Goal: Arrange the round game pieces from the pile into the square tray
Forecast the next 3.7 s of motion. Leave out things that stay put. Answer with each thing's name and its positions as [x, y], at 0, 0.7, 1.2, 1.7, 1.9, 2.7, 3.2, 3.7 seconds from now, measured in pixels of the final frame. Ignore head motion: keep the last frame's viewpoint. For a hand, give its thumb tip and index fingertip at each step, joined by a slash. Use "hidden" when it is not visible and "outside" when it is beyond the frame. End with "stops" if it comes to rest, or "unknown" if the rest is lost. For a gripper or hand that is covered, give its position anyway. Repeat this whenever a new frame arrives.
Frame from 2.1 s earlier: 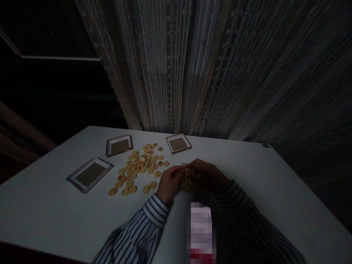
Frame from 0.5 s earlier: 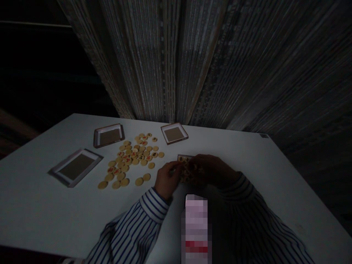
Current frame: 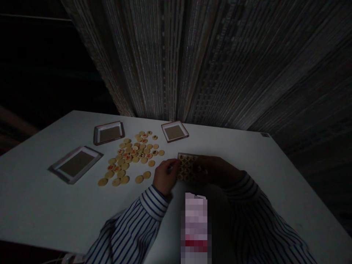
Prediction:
right hand: [196, 174]/[193, 170] [194, 177]/[194, 177] [194, 178]/[195, 179] [193, 179]/[195, 180] [193, 179]/[194, 179] [195, 178]/[193, 180] [199, 172]/[196, 171] [203, 167]/[202, 167]

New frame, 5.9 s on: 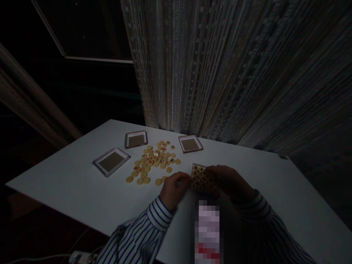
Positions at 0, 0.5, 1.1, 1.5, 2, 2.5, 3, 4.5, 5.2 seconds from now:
left hand: [188, 180]/[190, 179] [171, 181]/[176, 182] [150, 179]/[153, 176] [141, 176]/[143, 172] [142, 174]/[146, 169] [146, 166]/[149, 160] [148, 164]/[150, 158] [144, 160]/[144, 151] [145, 160]/[144, 151]
right hand: [209, 174]/[206, 173] [202, 177]/[198, 174] unknown

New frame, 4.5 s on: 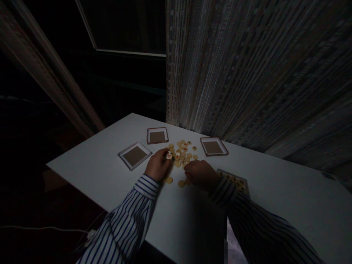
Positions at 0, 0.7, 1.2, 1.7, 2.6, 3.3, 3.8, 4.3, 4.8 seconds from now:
round wooden piece with red character: [169, 155] [171, 158] [177, 162] [187, 167] [205, 176] [213, 180] [219, 183] [222, 183] [223, 183]
left hand: [169, 159]/[169, 150] [173, 161]/[171, 150] [179, 166]/[176, 156] [189, 172]/[186, 161] [207, 181]/[204, 170] [214, 186]/[213, 174] [219, 189]/[217, 175] [222, 190]/[221, 176] [221, 182]/[218, 173]
right hand: [187, 173]/[186, 172] [187, 171]/[187, 172] [190, 168]/[189, 167] [200, 172]/[197, 170] [220, 180]/[216, 176] [222, 186]/[218, 180] [226, 191]/[218, 182] [227, 190]/[220, 181] [228, 190]/[222, 184]

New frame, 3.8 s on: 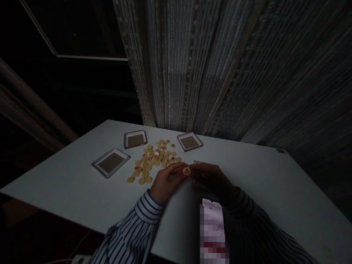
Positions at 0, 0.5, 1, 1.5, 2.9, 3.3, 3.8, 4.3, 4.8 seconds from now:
left hand: [186, 176]/[186, 165] [189, 176]/[189, 165] [187, 170]/[186, 163] [192, 169]/[188, 163] [191, 175]/[194, 172] [193, 180]/[197, 174] stops
right hand: [191, 176]/[185, 170] [193, 176]/[188, 169] [193, 175]/[189, 171] [195, 174]/[189, 168] [204, 173]/[203, 168] [205, 175]/[204, 171] [205, 178]/[205, 175] [203, 180]/[205, 180] [202, 181]/[206, 183]

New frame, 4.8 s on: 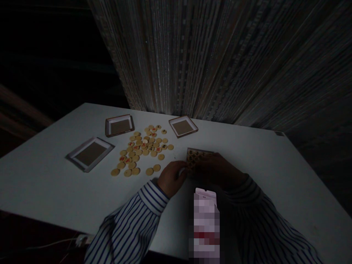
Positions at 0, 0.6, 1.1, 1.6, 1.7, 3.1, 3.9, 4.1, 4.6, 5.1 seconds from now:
left hand: [185, 171]/[188, 166] [185, 171]/[189, 166] [185, 172]/[189, 167] [185, 172]/[189, 167] [185, 172]/[189, 167] [184, 170]/[187, 166] [184, 170]/[186, 167] [183, 170]/[186, 167] [182, 169]/[185, 168] [168, 170]/[170, 167]
right hand: [196, 171]/[200, 172] [196, 171]/[199, 173] [197, 172]/[200, 174] [196, 173]/[199, 173] [196, 173]/[199, 173] [202, 166]/[204, 167] [204, 158]/[203, 159] [204, 157]/[204, 160] [203, 159]/[202, 160] [200, 160]/[201, 163]

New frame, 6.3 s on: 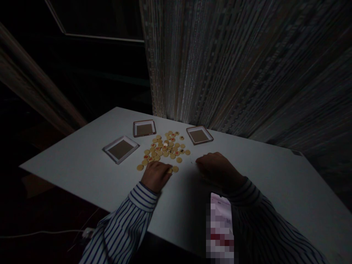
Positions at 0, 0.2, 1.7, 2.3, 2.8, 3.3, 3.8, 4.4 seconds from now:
round wooden piece with black character: [170, 171] [169, 169] [168, 164] [168, 161] hidden hidden hidden hidden
round wooden game piece: [140, 167] [140, 167] [140, 167] hidden hidden hidden [150, 170] [143, 166]
left hand: [170, 173]/[172, 168] [169, 171]/[171, 166] [166, 162]/[168, 162] [144, 162]/[145, 161] [149, 174]/[150, 168] [150, 174]/[152, 167] [149, 172]/[151, 167] [140, 169]/[141, 164]
right hand: [200, 165]/[200, 167] [198, 165]/[199, 168] [168, 168]/[168, 162] [169, 164]/[168, 159] [167, 164]/[167, 163] [164, 164]/[163, 161] [164, 163]/[163, 161] [156, 164]/[155, 162]

